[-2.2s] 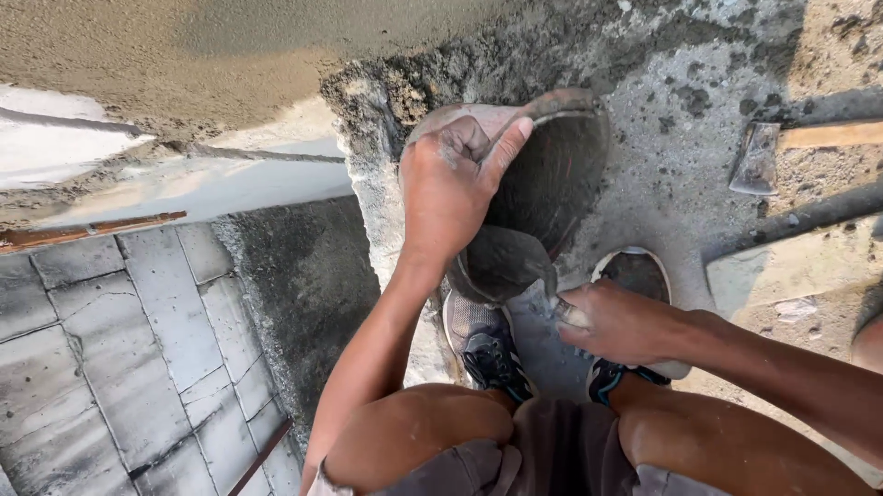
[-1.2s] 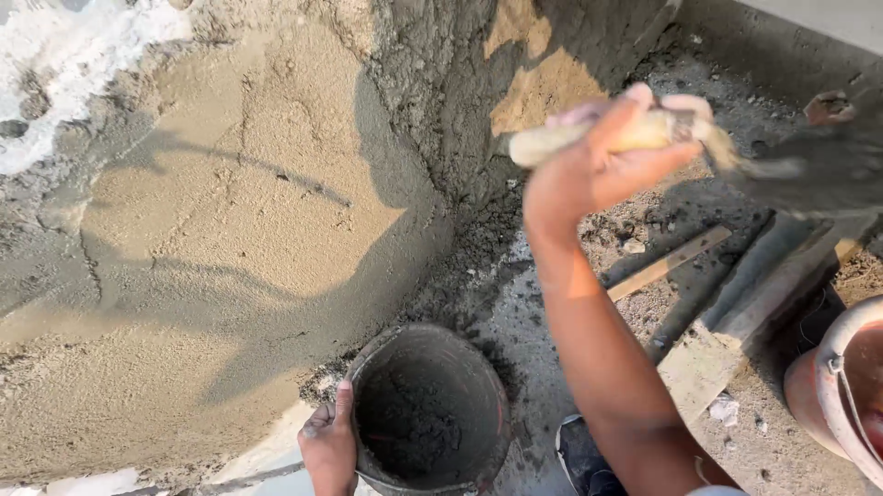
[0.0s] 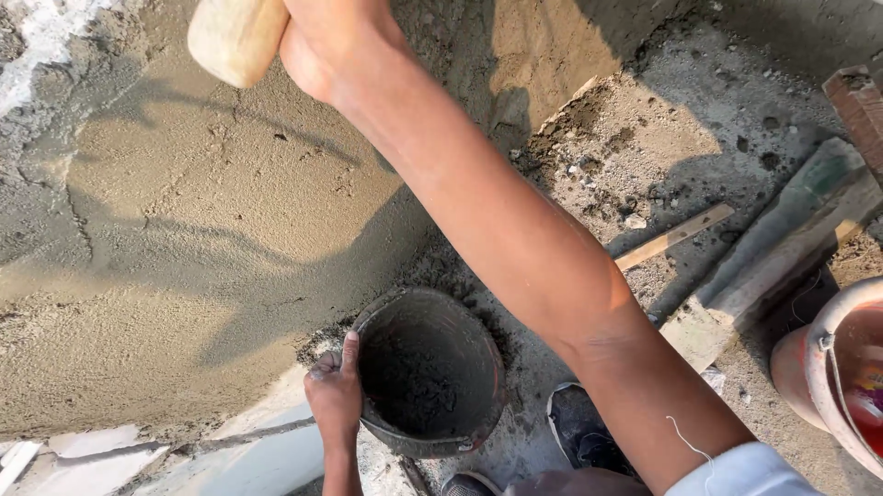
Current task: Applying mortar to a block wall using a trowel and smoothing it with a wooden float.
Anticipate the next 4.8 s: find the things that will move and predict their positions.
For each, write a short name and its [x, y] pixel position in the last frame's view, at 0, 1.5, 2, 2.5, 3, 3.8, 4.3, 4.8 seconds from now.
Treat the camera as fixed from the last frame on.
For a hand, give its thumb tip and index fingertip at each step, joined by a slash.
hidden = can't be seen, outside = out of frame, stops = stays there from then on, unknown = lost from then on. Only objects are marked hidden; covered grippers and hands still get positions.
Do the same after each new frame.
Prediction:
mortar-coated bucket: [426, 372] [425, 334] [422, 342] [395, 355] [398, 354] [408, 348] [401, 353] [402, 354]
wooden-handled steel trowel: [243, 28] [496, 304] [498, 393] [481, 376] [615, 187] [392, 59] [276, 122] [598, 272]
left hand: [353, 336]/[348, 387] [403, 355]/[406, 308] [405, 367]/[410, 347] [324, 343]/[340, 329] [295, 380]/[325, 364] [315, 368]/[339, 359] [308, 369]/[341, 363] [319, 374]/[338, 362]
right hand: outside [534, 327]/[523, 314] [515, 416]/[518, 389] [531, 425]/[518, 426] [526, 74]/[551, 75] [321, 50]/[337, 62] [274, 162]/[285, 161] [498, 208]/[537, 208]

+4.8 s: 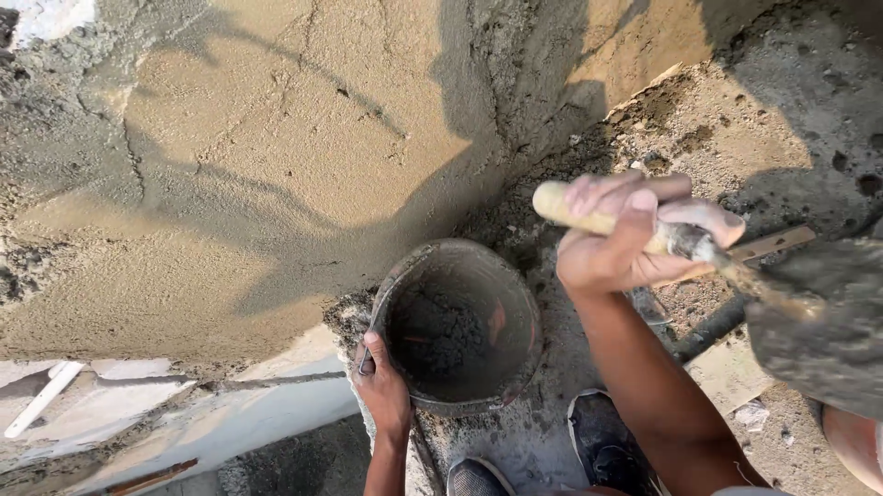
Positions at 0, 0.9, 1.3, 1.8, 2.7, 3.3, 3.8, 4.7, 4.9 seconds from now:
mortar-coated bucket: [453, 328] [469, 329] [479, 317] [473, 308] [420, 347] [419, 349] [420, 351] [455, 333] [468, 310]
wooden-handled steel trowel: [756, 287] [509, 320] [530, 354] [511, 369] [678, 241] [502, 178] [513, 168] [563, 357] [497, 310]
left hand: [370, 333]/[385, 324] [460, 318]/[459, 308] [481, 314]/[479, 305] [461, 318]/[463, 325] [311, 358]/[345, 357] [314, 360]/[344, 385] [316, 363]/[348, 355] [425, 359]/[418, 357] [443, 317]/[449, 296]
right hand: [636, 195]/[689, 202] [539, 350]/[536, 332] [572, 379]/[570, 375] [514, 397]/[517, 394] [603, 199]/[621, 197] [462, 163]/[466, 168] [512, 202]/[508, 215] [590, 401]/[589, 379] [533, 350]/[530, 334]

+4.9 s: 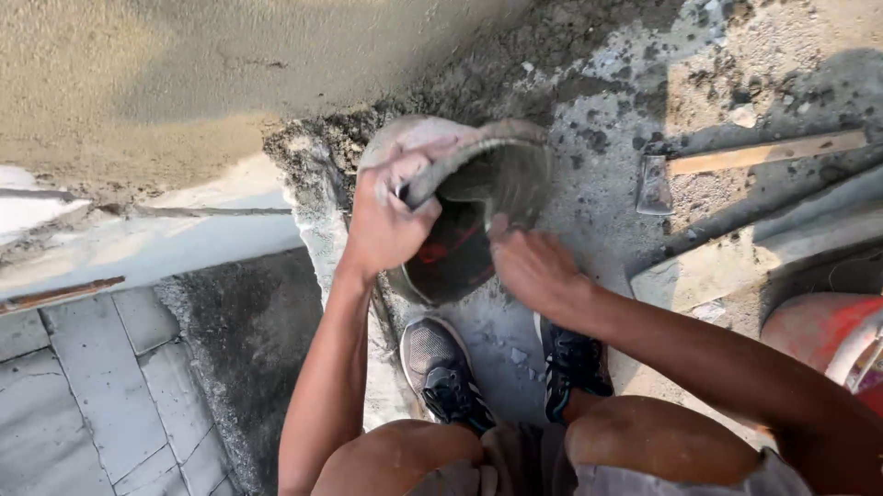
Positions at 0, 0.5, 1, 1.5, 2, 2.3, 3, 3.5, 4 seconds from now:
mortar-coated bucket: [458, 204] [443, 203] [445, 212] [447, 229] [435, 221] [442, 223] [337, 256] [332, 269] [335, 269]
wooden-handled steel trowel: [488, 204] [489, 213] [476, 198] [491, 249] [515, 268] [457, 295] [830, 178] [569, 106] [536, 27]
left hand: [425, 209]/[437, 182] [413, 195]/[423, 154] [387, 227]/[377, 215] [390, 240]/[372, 238] [409, 264]/[394, 263] [412, 266]/[400, 265] [230, 281]/[240, 278] [227, 288]/[242, 279] [219, 287]/[231, 276]
right hand: [523, 256]/[522, 237] [529, 252]/[526, 240] [543, 259]/[522, 228] [528, 271]/[522, 252] [521, 296]/[534, 304] [456, 341]/[477, 348] [733, 182]/[734, 184] [493, 127]/[494, 128] [483, 7]/[486, 21]

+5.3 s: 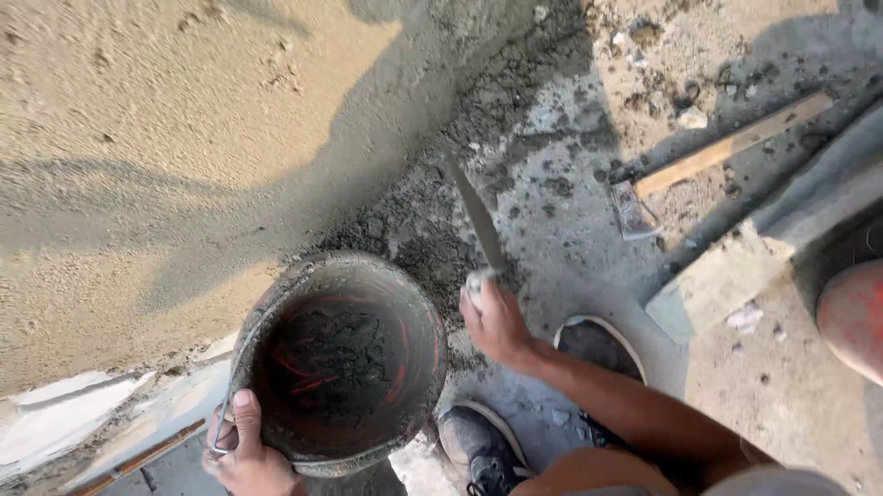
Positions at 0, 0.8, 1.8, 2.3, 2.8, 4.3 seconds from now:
mortar-coated bucket: [339, 362] [346, 369] [369, 346] [381, 299] [360, 320] [409, 321]
wooden-handled steel trowel: [491, 255] [449, 62] [569, 310] [455, 283] [434, 324] [506, 306]
left hand: [238, 390]/[247, 383] [247, 398]/[262, 395] [316, 371]/[310, 386] [336, 305]/[317, 324] [348, 330]/[312, 337] [382, 356]/[364, 371]
right hand: [466, 293]/[473, 274] [389, 66]/[395, 78] [560, 360]/[576, 353] [492, 333]/[494, 301] [478, 315]/[469, 294] [513, 344]/[524, 338]

